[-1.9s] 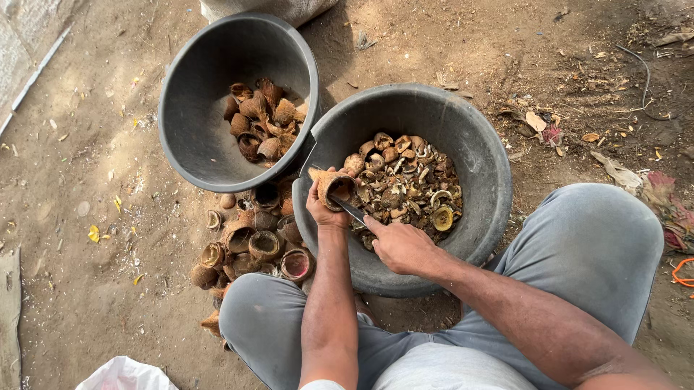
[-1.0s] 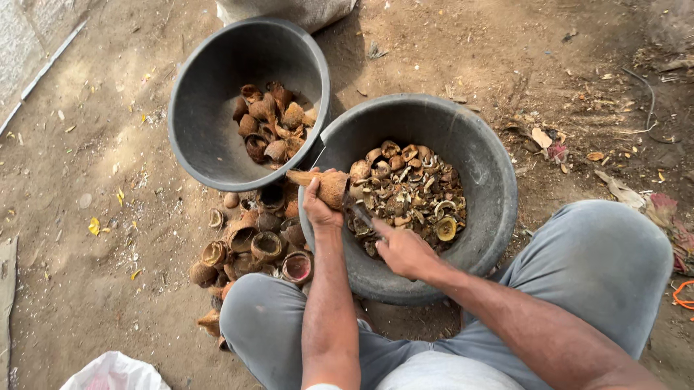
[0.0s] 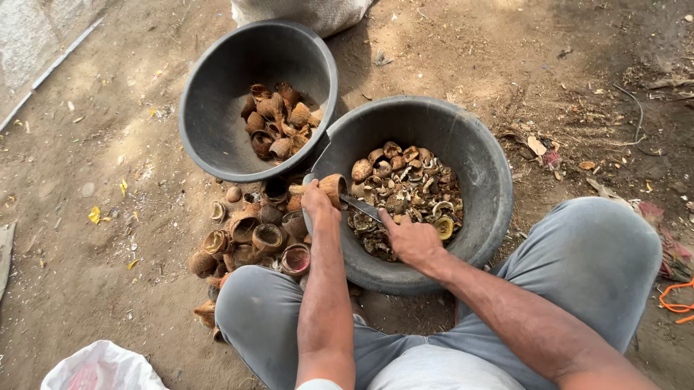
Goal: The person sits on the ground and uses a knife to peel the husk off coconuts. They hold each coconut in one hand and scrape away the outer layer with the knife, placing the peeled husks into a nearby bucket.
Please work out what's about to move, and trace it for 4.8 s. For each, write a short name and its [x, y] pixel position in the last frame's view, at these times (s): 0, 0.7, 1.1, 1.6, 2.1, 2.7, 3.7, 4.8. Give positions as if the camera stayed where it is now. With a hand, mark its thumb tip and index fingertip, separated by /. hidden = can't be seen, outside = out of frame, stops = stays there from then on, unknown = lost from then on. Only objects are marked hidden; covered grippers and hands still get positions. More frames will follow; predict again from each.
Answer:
knife: [368, 210] [383, 191] [382, 197] [361, 184] [357, 203] [377, 176] [373, 231] [372, 252]
orange-brown coconut shell with a pointed tuft: [330, 190] [336, 180] [294, 160] [298, 126] stops
dull brown coconut shell with a jagged opening: [296, 226] [296, 226] [296, 226] [296, 226] [292, 224] [332, 195] [337, 200] [355, 207]
left hand: [312, 179]/[318, 181] [322, 170]/[314, 164] [263, 180]/[290, 178] [255, 224]/[244, 222] [296, 230]/[275, 220] [333, 214]/[322, 208] [306, 201]/[325, 185] [335, 198]/[343, 192]
right hand: [394, 227]/[383, 210] [400, 220]/[399, 194] [396, 224]/[397, 197] [372, 210]/[377, 174] [377, 227]/[377, 198] [368, 209]/[379, 197] [396, 255]/[390, 227] [390, 266]/[382, 249]

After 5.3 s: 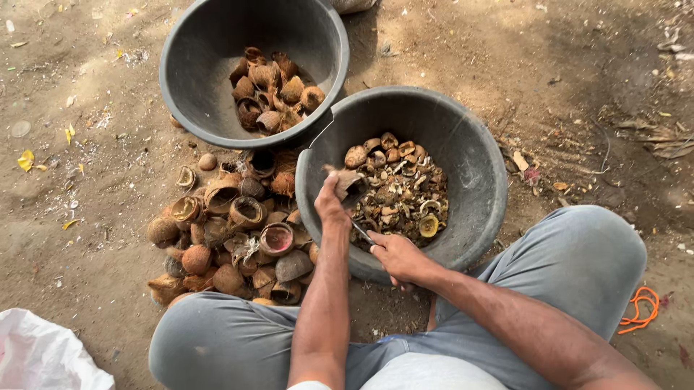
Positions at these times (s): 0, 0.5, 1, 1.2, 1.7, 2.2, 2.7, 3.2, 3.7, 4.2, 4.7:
knife: [364, 235] [365, 225] [368, 226] [368, 228] [370, 231] [363, 236] [370, 236] [370, 226] [372, 225] [376, 222] [368, 227]
dull brown coconut shell with a jagged opening: [347, 185] [339, 187] [334, 187] [334, 191] [330, 191] [340, 192] [346, 193] [345, 189] [348, 189] stops
left hand: [333, 175]/[339, 174] [316, 179]/[329, 172] [304, 179]/[329, 165] [309, 179]/[327, 167] [300, 181]/[325, 167] [321, 178]/[335, 171] [330, 182]/[339, 177] [323, 176]/[338, 171] [330, 178]/[343, 170] [336, 177]/[343, 172] [337, 180]/[342, 181]
right hand: [374, 250]/[367, 231] [379, 244]/[368, 226] [390, 246]/[380, 226] [387, 246]/[376, 225] [392, 251]/[383, 230] [385, 255]/[375, 238] [379, 248]/[370, 232] [389, 246]/[382, 225] [391, 244]/[384, 223] [396, 245]/[393, 224] [383, 247]/[379, 228]

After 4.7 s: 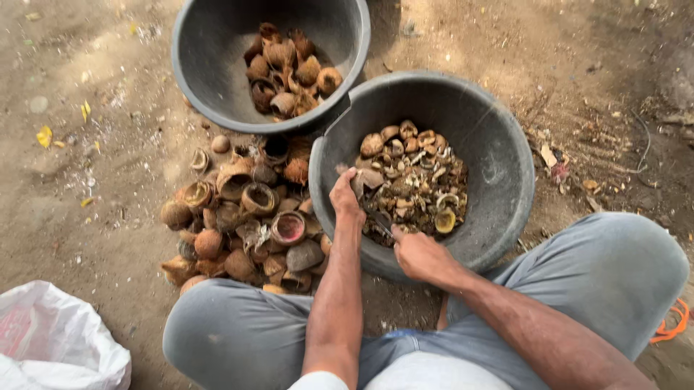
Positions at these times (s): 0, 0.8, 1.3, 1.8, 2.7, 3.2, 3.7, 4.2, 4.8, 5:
knife: [382, 222] [385, 214] [376, 208] [384, 216] [377, 204] [385, 205] [381, 203] [392, 198] [387, 211] [386, 211]
dull brown coconut shell with a jagged opening: [367, 182] [361, 182] [363, 178] [352, 179] [359, 176] [357, 175] [353, 178] [352, 167] [356, 175] [360, 176]
left hand: [351, 171]/[356, 172] [341, 164]/[352, 162] [337, 175]/[350, 168] [328, 165]/[342, 159] [333, 171]/[344, 164] [332, 165]/[345, 159] [326, 176]/[339, 173] [335, 160]/[343, 155] [337, 161]/[348, 157] [342, 161]/[350, 157]
right hand: [397, 243]/[393, 223] [404, 239]/[400, 219] [392, 231]/[388, 212] [404, 242]/[398, 217] [395, 230]/[390, 210] [409, 235]/[403, 212] [409, 232]/[397, 205] [411, 226]/[410, 202] [407, 237]/[403, 213] [406, 237]/[403, 214]

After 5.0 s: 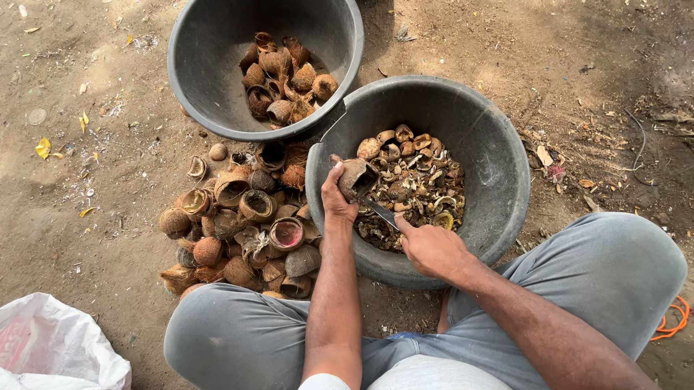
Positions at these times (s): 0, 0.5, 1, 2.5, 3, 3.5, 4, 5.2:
knife: [384, 213] [380, 219] [379, 226] [375, 211] [378, 219] [369, 219] [374, 209] [373, 223]
left hand: [339, 164]/[347, 160] [346, 170]/[350, 169] [331, 172]/[339, 174] [339, 170]/[350, 168] [329, 167]/[345, 162] [336, 174]/[349, 167] [316, 170]/[340, 159] [325, 176]/[344, 165]
right hand: [404, 239]/[400, 216] [403, 241]/[394, 221] [388, 240]/[377, 224] [391, 233]/[384, 210] [399, 241]/[387, 218] [386, 242]/[380, 223] [390, 230]/[380, 203] [388, 238]/[375, 216]

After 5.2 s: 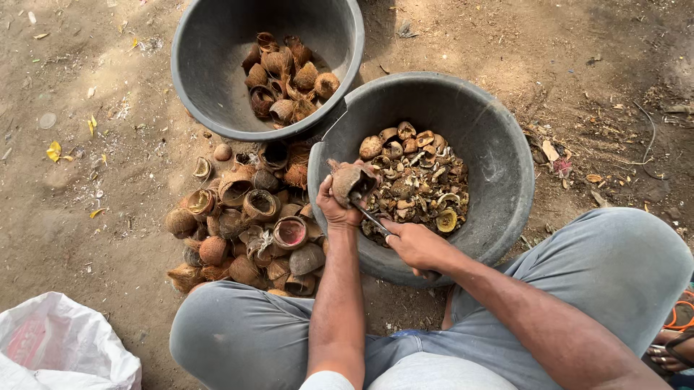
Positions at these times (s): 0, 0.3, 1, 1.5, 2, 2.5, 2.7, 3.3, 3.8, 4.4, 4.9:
knife: [375, 222] [370, 222] [376, 221] [375, 226] [372, 205] [377, 213] [377, 215] [370, 223] [384, 222] [386, 199] [385, 215]
left hand: [326, 175]/[346, 164] [338, 173]/[340, 166] [326, 172]/[331, 162] [326, 176]/[340, 161] [334, 171]/[339, 170] [328, 167]/[335, 158] [329, 167]/[342, 160] [340, 168]/[346, 168] [348, 167]/[353, 166] [331, 163]/[347, 157] [344, 170]/[358, 161]
right hand: [390, 237]/[377, 214] [385, 238]/[378, 220] [388, 238]/[377, 210] [386, 238]/[372, 220] [393, 225]/[387, 205] [397, 237]/[390, 213] [396, 237]/[389, 213] [385, 240]/[378, 222] [398, 235]/[384, 217] [411, 226]/[405, 204] [407, 238]/[402, 218]

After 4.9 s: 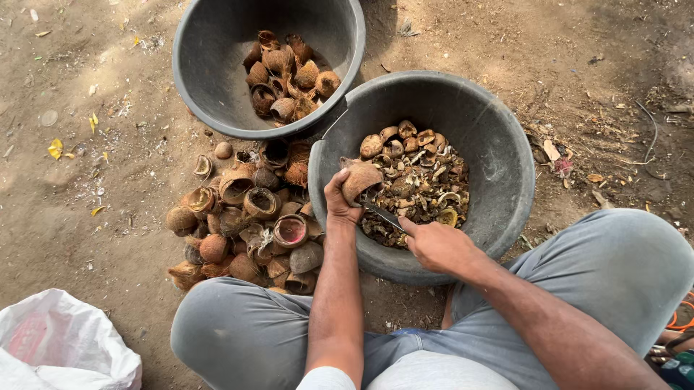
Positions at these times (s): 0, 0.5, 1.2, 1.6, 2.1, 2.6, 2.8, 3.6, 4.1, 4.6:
knife: [386, 216] [374, 209] [386, 199] [388, 191] [379, 219] [373, 222] [374, 225] [379, 220] stops
left hand: [345, 170]/[358, 161] [339, 170]/[347, 166] [334, 168]/[334, 163] [326, 165]/[343, 160] [330, 170]/[354, 158] [336, 171]/[360, 164] [335, 174]/[354, 167] [331, 170]/[346, 161] [344, 176]/[350, 154] [338, 175]/[340, 159]
right hand: [408, 238]/[402, 218] [384, 227]/[376, 209] [400, 224]/[401, 203] [402, 215]/[402, 191] [391, 239]/[384, 214] [388, 240]/[378, 223] [384, 240]/[370, 226] [400, 240]/[391, 218] [396, 241]/[382, 227] [387, 236]/[376, 224]

